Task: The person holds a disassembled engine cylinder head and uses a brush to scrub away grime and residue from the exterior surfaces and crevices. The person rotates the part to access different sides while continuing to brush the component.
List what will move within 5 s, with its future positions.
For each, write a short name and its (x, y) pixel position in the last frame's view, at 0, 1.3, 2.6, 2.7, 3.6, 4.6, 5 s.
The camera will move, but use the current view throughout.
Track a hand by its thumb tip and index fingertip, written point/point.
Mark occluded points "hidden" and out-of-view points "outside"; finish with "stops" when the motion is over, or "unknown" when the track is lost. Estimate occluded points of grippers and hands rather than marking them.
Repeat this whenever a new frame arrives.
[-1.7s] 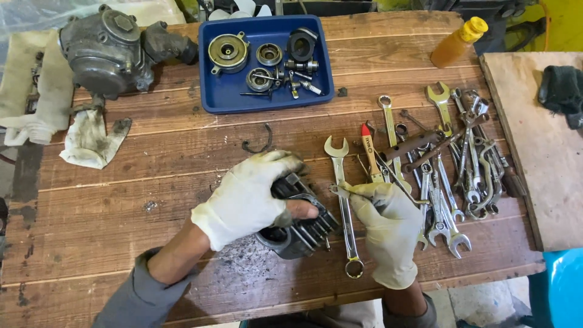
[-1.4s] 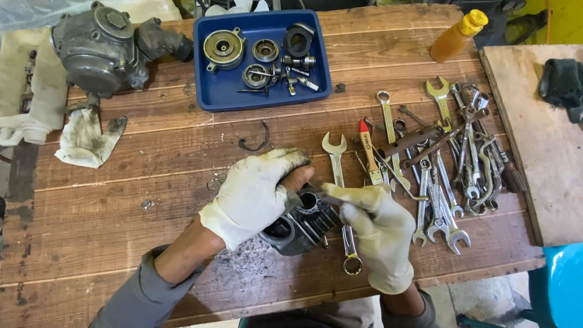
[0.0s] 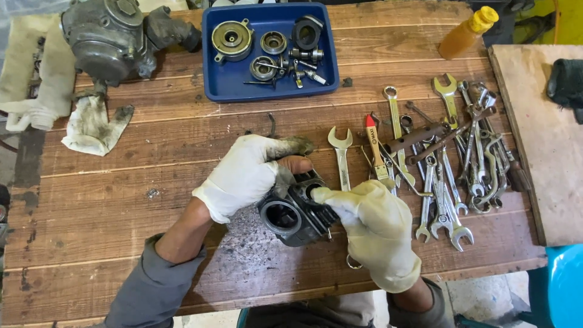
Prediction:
small flat metal scraper blade: hidden (313, 189) (309, 184) (311, 182) (333, 198) (333, 196) (331, 193)
left hand: (311, 161)/(311, 154) (280, 160)/(283, 145) (280, 161)/(284, 147) (280, 162)/(285, 146) (282, 162)/(282, 141) (274, 166)/(282, 149) (274, 166)/(285, 149)
right hand: (331, 199)/(324, 202) (318, 189)/(321, 187) (345, 176)/(332, 179) (345, 177)/(329, 178) (344, 200)/(343, 192) (349, 206)/(345, 197) (348, 200)/(347, 204)

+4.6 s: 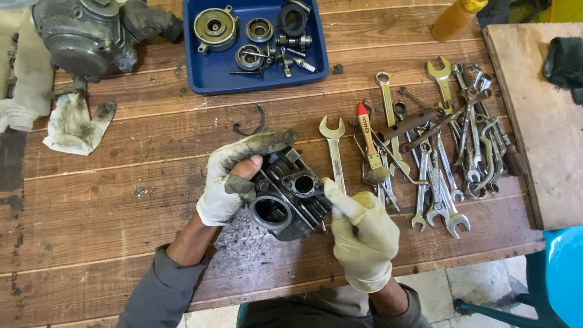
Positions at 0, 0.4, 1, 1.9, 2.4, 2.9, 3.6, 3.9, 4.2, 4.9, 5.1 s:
dark finned engine cylinder head: (290, 196) (291, 196) (291, 194) (291, 195) (291, 193) (299, 204) (289, 202) (285, 201) (289, 201) (292, 196) (293, 195)
small flat metal scraper blade: (322, 188) (321, 185) (318, 180) (321, 173) (336, 170) (349, 167) (317, 195) (318, 195) (318, 194) hidden hidden
left hand: (260, 159)/(269, 141) (260, 159)/(272, 141) (270, 156)/(273, 139) (271, 164)/(269, 140) (273, 167)/(279, 138) (325, 183)/(304, 158) (302, 147)/(294, 157) (303, 146)/(289, 161) (301, 148)/(309, 126) (277, 165)/(282, 137) (276, 165)/(282, 136)
right hand: (341, 198)/(335, 188) (338, 191)/(337, 196) (327, 171)/(320, 169) (329, 164)/(319, 161) (323, 157)/(318, 157) (364, 170)/(362, 163) (331, 196)/(329, 185) (316, 193)/(310, 191) (337, 197)/(330, 184) (366, 211)/(341, 191) (373, 215)/(352, 194)

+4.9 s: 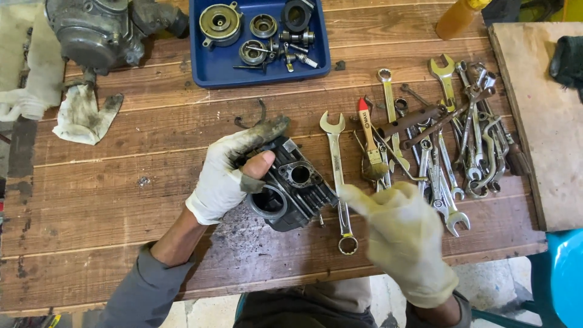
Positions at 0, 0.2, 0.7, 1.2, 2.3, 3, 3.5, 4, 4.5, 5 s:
small flat metal scraper blade: hidden hidden hidden (344, 195) hidden (325, 210) hidden hidden hidden hidden
right hand: (363, 206)/(338, 184) (370, 208)/(348, 185) (364, 236)/(335, 185) (362, 205)/(357, 190) (345, 214)/(313, 179) (330, 216)/(334, 223) (330, 213)/(320, 199) (324, 222)/(311, 194) (321, 211)/(320, 199) (346, 219)/(337, 209)

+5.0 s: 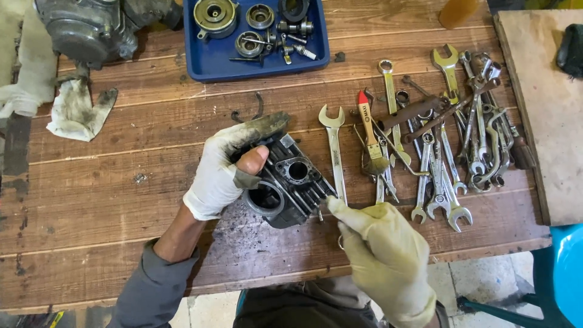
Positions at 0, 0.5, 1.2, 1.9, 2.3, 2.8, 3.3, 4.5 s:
right hand: (345, 216)/(335, 206) (328, 219)/(320, 200) (341, 220)/(326, 201) (332, 185)/(339, 187) (349, 208)/(350, 226) (342, 210)/(334, 178) (342, 203)/(340, 198) (390, 230)/(374, 215)

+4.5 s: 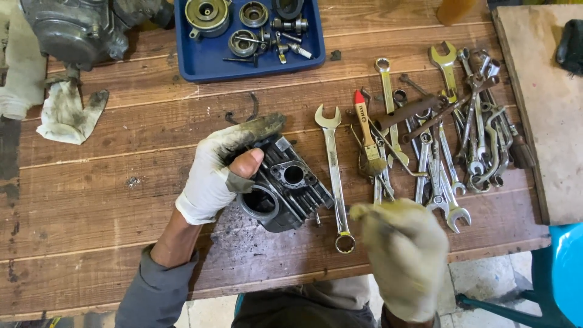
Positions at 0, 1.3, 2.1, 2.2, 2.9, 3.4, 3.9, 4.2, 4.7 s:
paintbrush with red-tipped wooden handle: (366, 132) (366, 132) (359, 180) (381, 205) (357, 212) (353, 213) (353, 216) (368, 210) (346, 207)
left hand: (261, 151)/(276, 125) (268, 149)/(275, 129) (278, 169)/(269, 144) stops
right hand: (388, 238)/(372, 222) (353, 151)/(364, 135) (341, 192)/(340, 181) (342, 199)/(335, 190) (325, 214)/(318, 200) (319, 213)/(308, 206) (321, 215)/(306, 222) (318, 200)/(308, 209) (307, 205)/(299, 196)

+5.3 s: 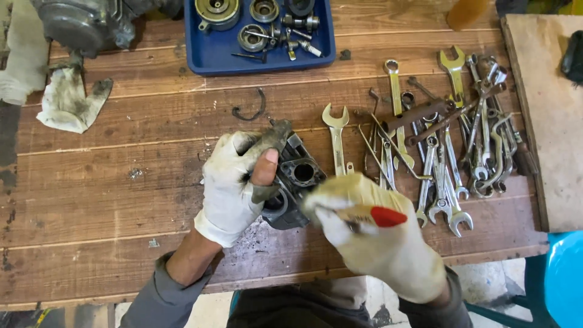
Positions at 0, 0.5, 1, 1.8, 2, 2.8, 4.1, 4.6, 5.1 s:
paintbrush with red-tipped wooden handle: (357, 214) (361, 230) (362, 218) (391, 213) (428, 224) (386, 241) (395, 241) (359, 246) (364, 211)
left hand: (272, 154)/(276, 150) (270, 154)/(273, 150) (271, 153)/(267, 160) (275, 158)/(278, 147) (273, 151)/(278, 146) (274, 152)/(279, 147) (273, 152)/(278, 144) (272, 151)/(275, 153) (254, 153)/(273, 147)
right hand: (319, 211)/(307, 210) (333, 225)/(320, 215) (319, 206)/(316, 198) (347, 206)/(346, 196) (385, 200)/(382, 194) (359, 214)/(350, 216) (350, 219)/(354, 217) (312, 233)/(307, 221) (305, 209)/(308, 190)

